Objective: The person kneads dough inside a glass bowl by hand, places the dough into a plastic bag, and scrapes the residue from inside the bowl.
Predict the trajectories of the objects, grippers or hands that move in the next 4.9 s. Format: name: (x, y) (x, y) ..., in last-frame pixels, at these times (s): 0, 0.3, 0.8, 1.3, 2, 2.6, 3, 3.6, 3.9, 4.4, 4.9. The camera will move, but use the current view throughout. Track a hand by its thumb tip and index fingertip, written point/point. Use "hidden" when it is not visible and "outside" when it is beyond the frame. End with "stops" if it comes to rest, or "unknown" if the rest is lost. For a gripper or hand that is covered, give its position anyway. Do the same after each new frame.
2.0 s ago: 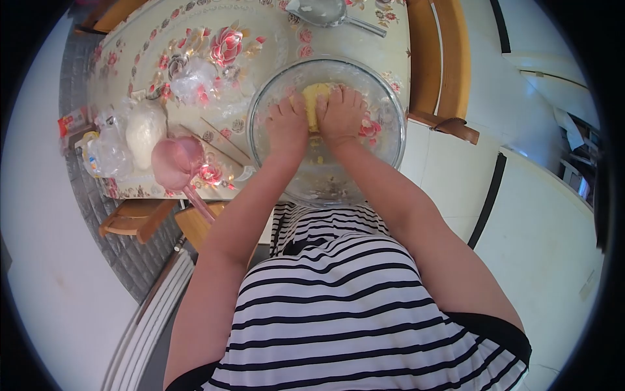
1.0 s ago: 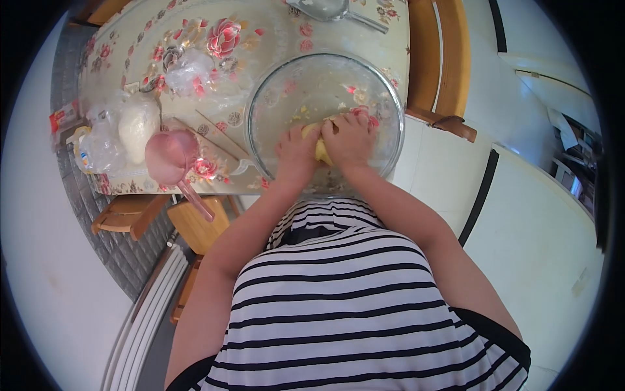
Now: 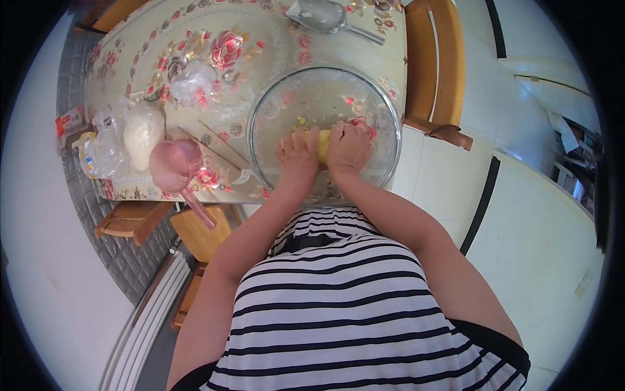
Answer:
yellow dough: (323, 145) (332, 157) stops
left hand: (325, 166)/(316, 128) (307, 158)/(301, 132) (266, 155)/(265, 144) (272, 150)/(272, 144) (269, 148)/(273, 144) (300, 136)/(305, 129) (310, 122)/(317, 112) (336, 182)/(325, 134) (345, 143)/(349, 121) (303, 140)/(301, 118) (309, 128)/(319, 117)
right hand: (338, 125)/(342, 131) (337, 111)/(340, 115) (285, 162)/(291, 158) (340, 114)/(343, 115) (286, 157)/(291, 154) (312, 140)/(315, 137) (329, 154)/(326, 135) (346, 145)/(351, 124) (330, 163)/(328, 157) (311, 126)/(310, 120) (320, 137)/(316, 129)

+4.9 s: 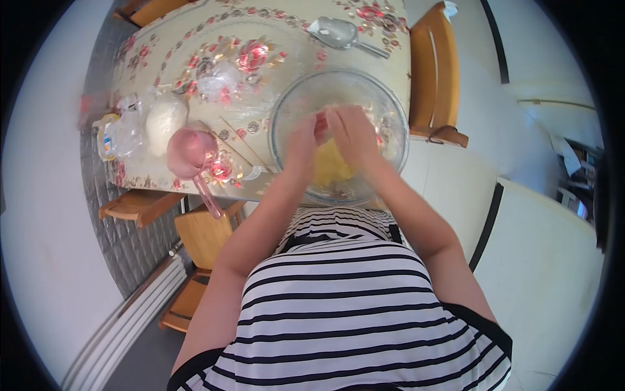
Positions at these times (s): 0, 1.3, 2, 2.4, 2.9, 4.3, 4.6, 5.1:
clear plastic bag: (220, 82) (250, 83) (250, 88) (257, 96) (243, 87) (245, 74) (252, 80) (262, 94)
left hand: (321, 123)/(330, 116) (246, 129)/(236, 107) (182, 98)/(169, 80) (186, 102)/(193, 95) (177, 102)/(167, 83) (233, 135)/(244, 111) (221, 111)/(225, 111) (228, 113)/(225, 99)
right hand: (330, 127)/(327, 122) (243, 95)/(249, 90) (229, 107)/(240, 103) (287, 78)/(292, 62) (287, 66)/(286, 68) (263, 11)/(258, 12) (295, 27)/(301, 33) (377, 131)/(381, 141)

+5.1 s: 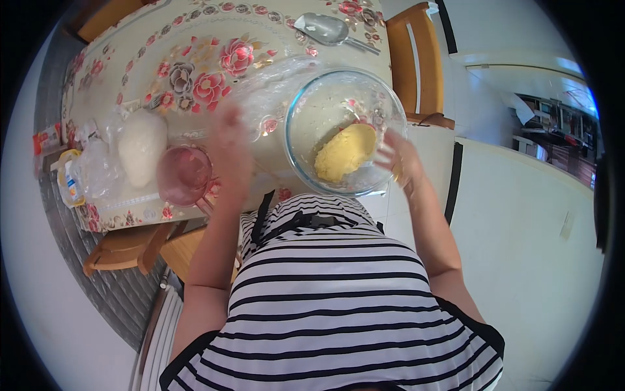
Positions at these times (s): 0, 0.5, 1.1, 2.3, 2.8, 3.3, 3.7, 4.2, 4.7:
yellow dough: (346, 152) (347, 149) (350, 142) (270, 136) (241, 98) (229, 73) (225, 94) (234, 109) (241, 81)
clear plastic bag: (270, 94) (270, 94) (270, 94) (255, 73) (213, 91) (204, 66) (205, 101) (241, 71) (250, 74)
left hand: (247, 123)/(237, 107) (346, 124)/(340, 124) (352, 120)/(348, 122) (209, 95)/(210, 93) (198, 96)/(207, 95) (252, 137)/(249, 118) (184, 73)/(192, 84) (233, 60)/(233, 51) (218, 119)/(214, 119)
right hand: (389, 126)/(384, 132) (381, 129)/(363, 131) (373, 120)/(356, 121) (288, 91)/(254, 104) (251, 61)/(230, 77) (241, 41)/(231, 53) (219, 65)/(221, 71) (224, 71)/(242, 71) (253, 52)/(267, 65)

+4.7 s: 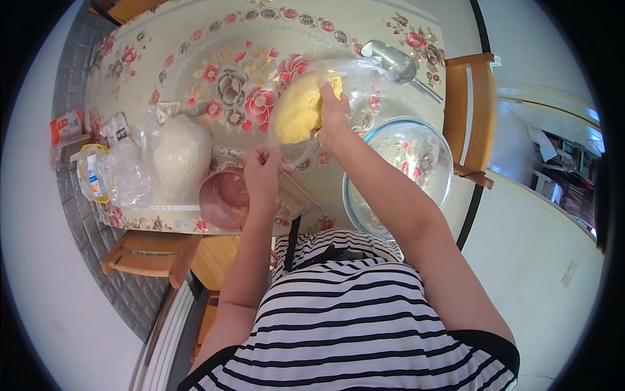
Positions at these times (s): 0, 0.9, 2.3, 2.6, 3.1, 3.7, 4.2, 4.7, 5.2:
yellow dough: (303, 108) (318, 101) stops
clear plastic bag: (314, 103) (324, 130) stops
left hand: (278, 150)/(271, 146) (273, 169)/(269, 159) (349, 200)/(340, 208) (349, 201)/(339, 208) (348, 199)/(336, 205) (351, 198)/(343, 206) stops
right hand: (323, 81)/(331, 93) (424, 150)/(412, 148) (357, 193)/(357, 191) (367, 164)/(362, 160) (381, 158)/(380, 152) (371, 158)/(371, 155) (416, 159)/(417, 152) (412, 156)/(406, 156) (386, 150)/(382, 147)

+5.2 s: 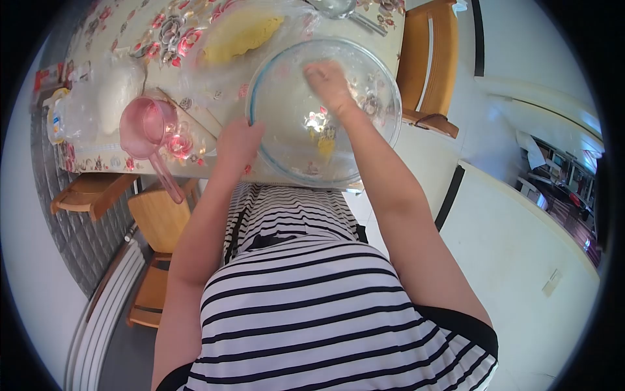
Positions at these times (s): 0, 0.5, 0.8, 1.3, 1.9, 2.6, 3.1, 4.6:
clear plastic bag: (234, 49) (234, 49) (234, 49) (234, 49) (234, 49) (235, 43) (223, 52) (233, 31)
left hand: (258, 123)/(253, 136) (257, 121)/(251, 132) (259, 121)/(252, 133) (258, 119)/(253, 130) (260, 116)/(253, 128) (202, 48)/(199, 36) (183, 39)/(184, 28) (204, 24)/(226, 22)
right hand: (310, 79)/(307, 77) (284, 92)/(286, 91) (312, 139)/(316, 141) (302, 145)/(317, 140) (296, 145)/(307, 148) (218, 41)/(240, 62) (204, 26)/(220, 33) outside

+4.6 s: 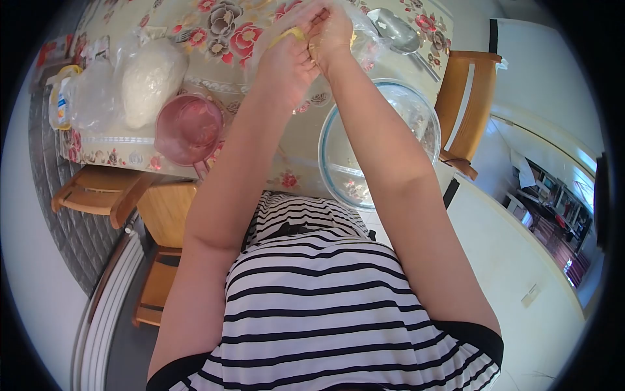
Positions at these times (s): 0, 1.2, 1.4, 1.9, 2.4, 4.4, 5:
clear plastic bag: (308, 44) (313, 58) (315, 55) (311, 58) stops
left hand: (296, 34)/(311, 37) (282, 28)/(285, 28) (303, 40)/(306, 39) (366, 120)/(384, 131) (406, 155)/(401, 153) (380, 135)/(387, 142) (382, 140)/(380, 135)
right hand: (323, 3)/(307, 3) (303, 31)/(297, 28) (375, 58)/(359, 52) (391, 141)/(388, 120) (376, 151)/(379, 132) (391, 140)/(373, 148) (408, 121)/(400, 115)

